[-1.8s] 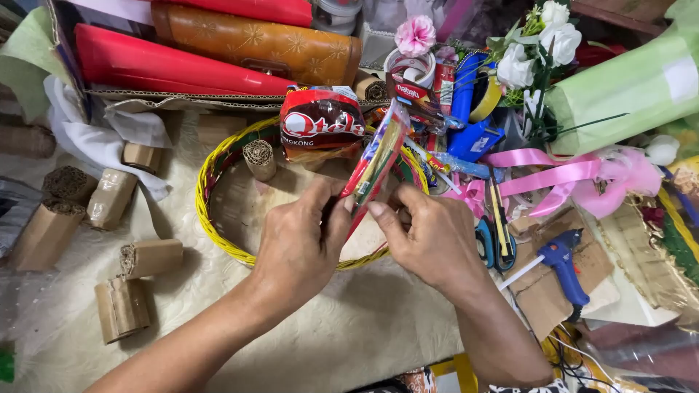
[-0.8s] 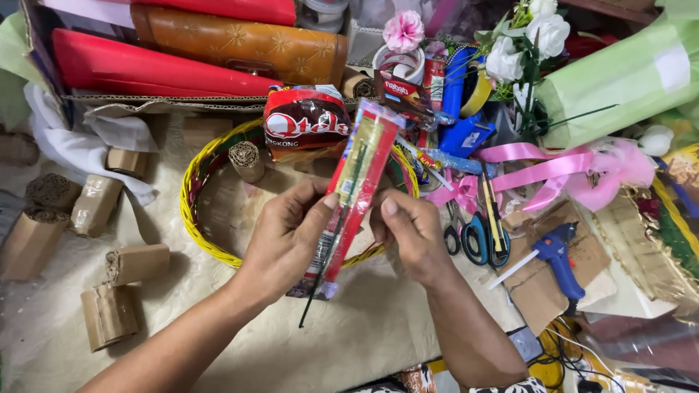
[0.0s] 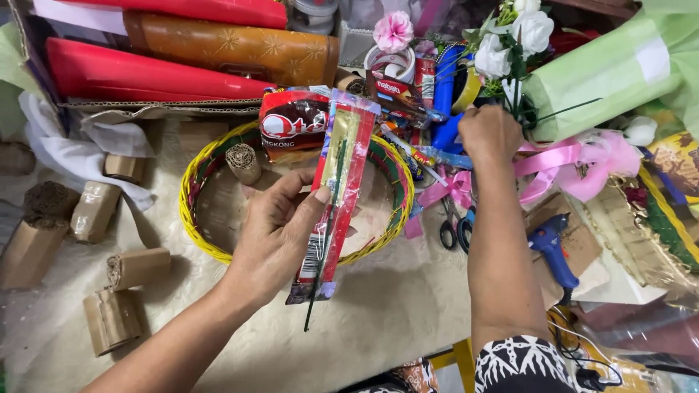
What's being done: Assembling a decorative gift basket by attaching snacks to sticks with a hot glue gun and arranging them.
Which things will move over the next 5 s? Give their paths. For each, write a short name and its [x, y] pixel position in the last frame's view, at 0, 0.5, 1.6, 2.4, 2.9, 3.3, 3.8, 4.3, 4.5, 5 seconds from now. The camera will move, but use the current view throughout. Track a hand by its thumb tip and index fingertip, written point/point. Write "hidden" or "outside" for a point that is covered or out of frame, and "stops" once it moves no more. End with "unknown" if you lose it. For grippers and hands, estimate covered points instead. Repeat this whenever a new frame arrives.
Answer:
thin green stick: [325, 235] [326, 236] [328, 239] [327, 240] [327, 242] [325, 240] [321, 242] [315, 247] [315, 246] [310, 262]
piece of clear tape: hidden hidden hidden hidden hidden hidden hidden hidden [387, 171] [364, 160]
left hand: [328, 188]/[344, 177] [328, 189]/[344, 178] [334, 192]/[349, 186] [334, 195]/[350, 189] [335, 196]/[350, 191] [335, 196]/[350, 189] [341, 197]/[350, 177] [333, 206]/[338, 188] [332, 206]/[337, 180] [335, 208]/[344, 179]
right hand: [472, 108]/[472, 137] [483, 113]/[476, 119] [469, 130]/[466, 144] [469, 133]/[464, 145] [470, 126]/[463, 143] [455, 144]/[454, 161] [400, 187]/[387, 197] [402, 181]/[390, 187] [405, 180]/[382, 168] [381, 189]/[389, 98]

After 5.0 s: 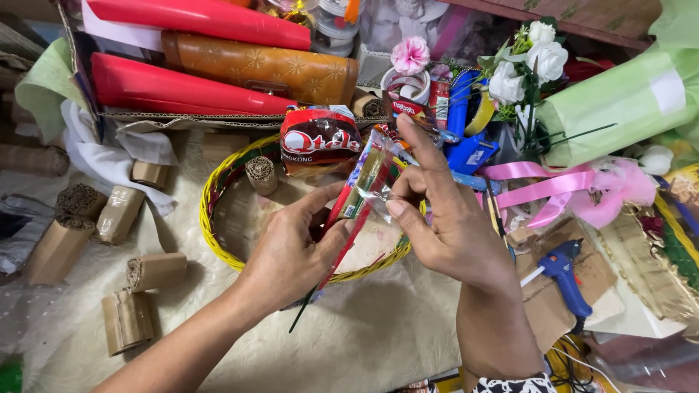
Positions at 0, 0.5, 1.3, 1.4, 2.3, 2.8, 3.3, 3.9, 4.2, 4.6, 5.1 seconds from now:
red and purple Good Time snack packet: [352, 207] [356, 212] [357, 222] [357, 223] [353, 236] [353, 237] [349, 231] [341, 215] [288, 181] [318, 194] [393, 113]
thin green stick: [322, 273] [319, 281] [337, 262] [340, 263] [347, 265] [345, 271] [345, 265] [343, 257] [308, 226] [320, 206] [333, 186]
left hand: [350, 222]/[359, 194] [354, 226]/[366, 191] [357, 233]/[369, 202] [363, 232]/[370, 205] [349, 221]/[323, 235] [352, 223]/[344, 226] [347, 216]/[359, 194] [336, 205]/[351, 182] [266, 177]/[295, 145] [280, 179]/[301, 128] [293, 242]/[324, 200]
right hand: [395, 205]/[407, 120] [389, 217]/[404, 135] [389, 197]/[418, 108] [386, 198]/[417, 109] [378, 213]/[388, 121] [377, 215]/[381, 132] [383, 194]/[375, 127] [381, 200]/[346, 182] [358, 217]/[311, 222] [333, 245]/[321, 232] [360, 178]/[345, 161]

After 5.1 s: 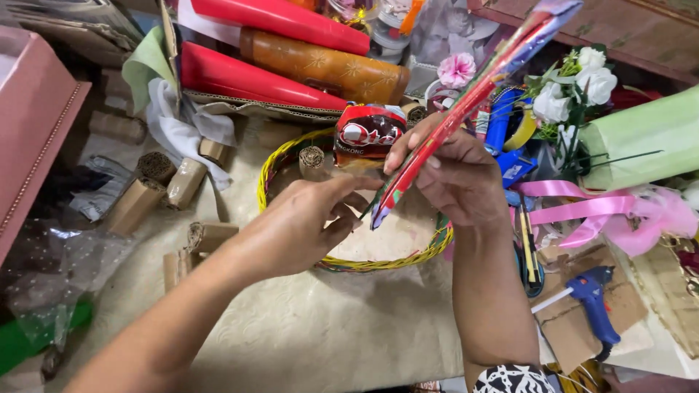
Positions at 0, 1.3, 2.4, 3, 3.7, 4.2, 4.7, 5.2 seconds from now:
red and purple Good Time snack packet: [464, 109] [341, 80] [326, 91] [334, 84] [337, 84] [345, 86] [342, 91] [347, 93]
left hand: [349, 221]/[381, 186] [299, 158]/[319, 145] [294, 156]/[319, 144] [297, 159]/[315, 144] [303, 158]/[308, 164] [298, 159]/[311, 161] stops
right hand: [425, 165]/[413, 148] [330, 125]/[322, 113] [318, 130]/[314, 115] [326, 126]/[317, 106] [329, 127]/[321, 109] [331, 126]/[328, 111] [329, 131]/[326, 117] [331, 132]/[330, 120]

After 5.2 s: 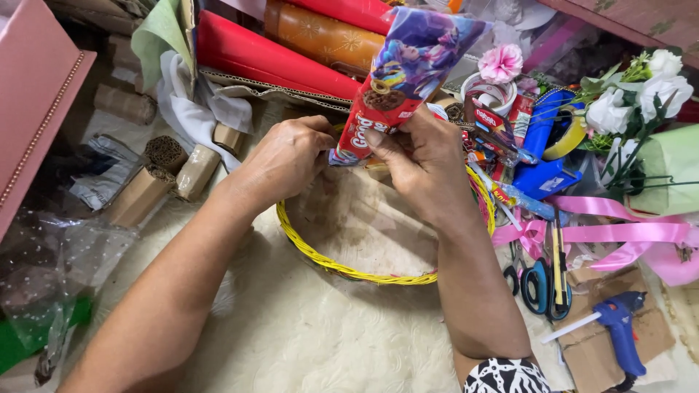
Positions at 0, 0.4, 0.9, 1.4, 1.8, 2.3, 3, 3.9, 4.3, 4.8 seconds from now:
red and purple Good Time snack packet: [393, 90] [392, 94] [402, 85] [400, 84] [390, 92] [392, 93] [389, 100] [385, 99] [378, 105] [347, 124]
right hand: [369, 133]/[369, 120] [367, 136]/[367, 122] [376, 130]/[380, 123] [375, 131]/[379, 124] [367, 135]/[365, 119] [369, 134]/[371, 125] [367, 139]/[364, 124] [367, 141]/[363, 129] [366, 145]/[363, 137] [348, 158]/[341, 143]

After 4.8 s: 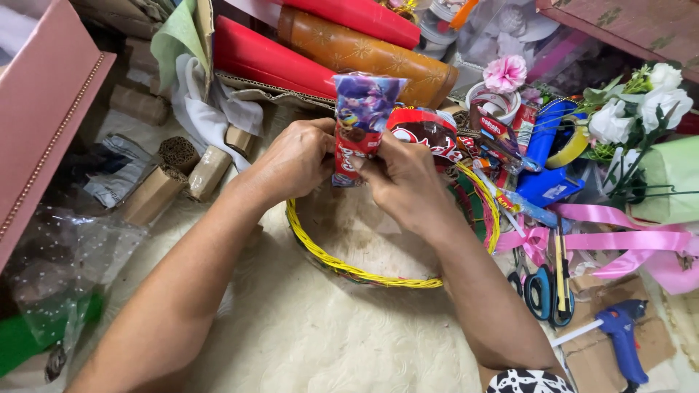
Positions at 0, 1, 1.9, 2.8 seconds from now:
left hand: [339, 166]/[343, 164] [336, 166]/[338, 164] [332, 190]/[346, 150] [376, 157]/[356, 141]
right hand: [358, 162]/[352, 148] [366, 137]/[371, 150] [415, 140]/[412, 99] [557, 241]/[553, 219]

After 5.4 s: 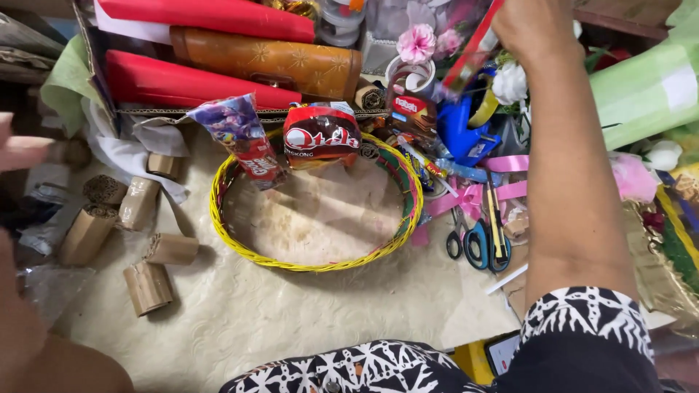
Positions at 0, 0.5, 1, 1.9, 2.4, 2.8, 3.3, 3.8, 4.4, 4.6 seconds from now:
red and purple Good Time snack packet: hidden [514, 145] [411, 284] [401, 299] [389, 290] [391, 300] [391, 294] [388, 289] [347, 245] [352, 240]
thin green stick: hidden hidden hidden hidden hidden hidden hidden [627, 100] [439, 246] [400, 244]

